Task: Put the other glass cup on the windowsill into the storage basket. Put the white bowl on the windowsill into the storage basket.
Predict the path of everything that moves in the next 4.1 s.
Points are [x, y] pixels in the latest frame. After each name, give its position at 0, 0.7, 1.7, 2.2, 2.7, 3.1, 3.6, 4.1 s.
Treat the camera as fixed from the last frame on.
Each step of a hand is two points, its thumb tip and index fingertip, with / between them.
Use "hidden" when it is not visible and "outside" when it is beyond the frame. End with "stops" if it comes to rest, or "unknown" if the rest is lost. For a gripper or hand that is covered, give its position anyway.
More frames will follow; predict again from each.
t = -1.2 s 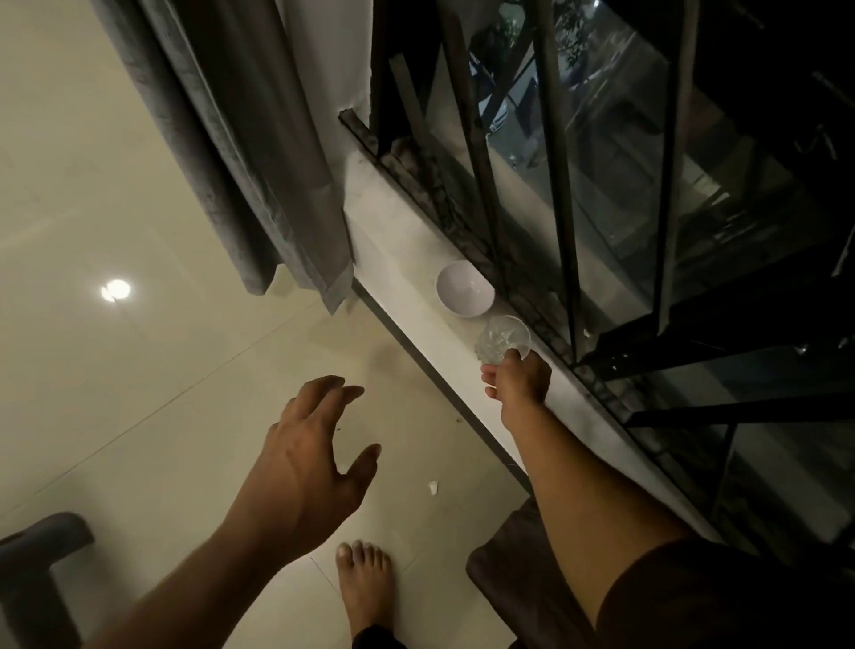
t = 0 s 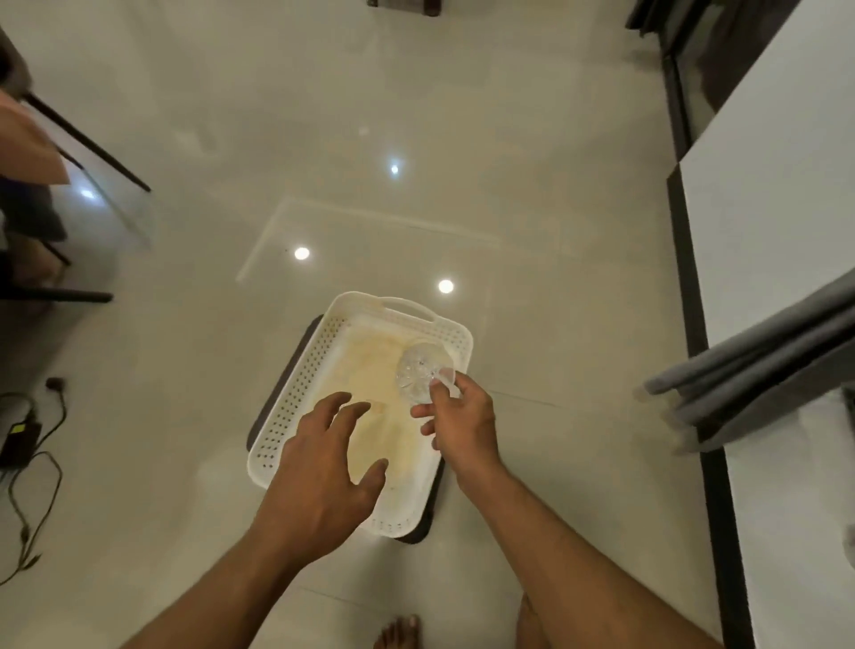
clear glass cup: [425, 372] [364, 346] hidden hidden hidden hidden [366, 349] [366, 349]
small white bowl: outside outside outside outside outside [790, 488] [502, 370] [366, 409]
left hand: [387, 458]/[368, 397] [322, 450]/[305, 398] [721, 522]/[709, 460] [848, 562]/[842, 509] [812, 557]/[809, 508] [747, 522]/[736, 461] [454, 448]/[434, 390] [300, 489]/[281, 436]
right hand: [437, 381]/[435, 370] [363, 355]/[383, 350] [817, 532]/[834, 547] outside outside [801, 514]/[800, 507] [518, 390]/[525, 379] [380, 423]/[389, 416]

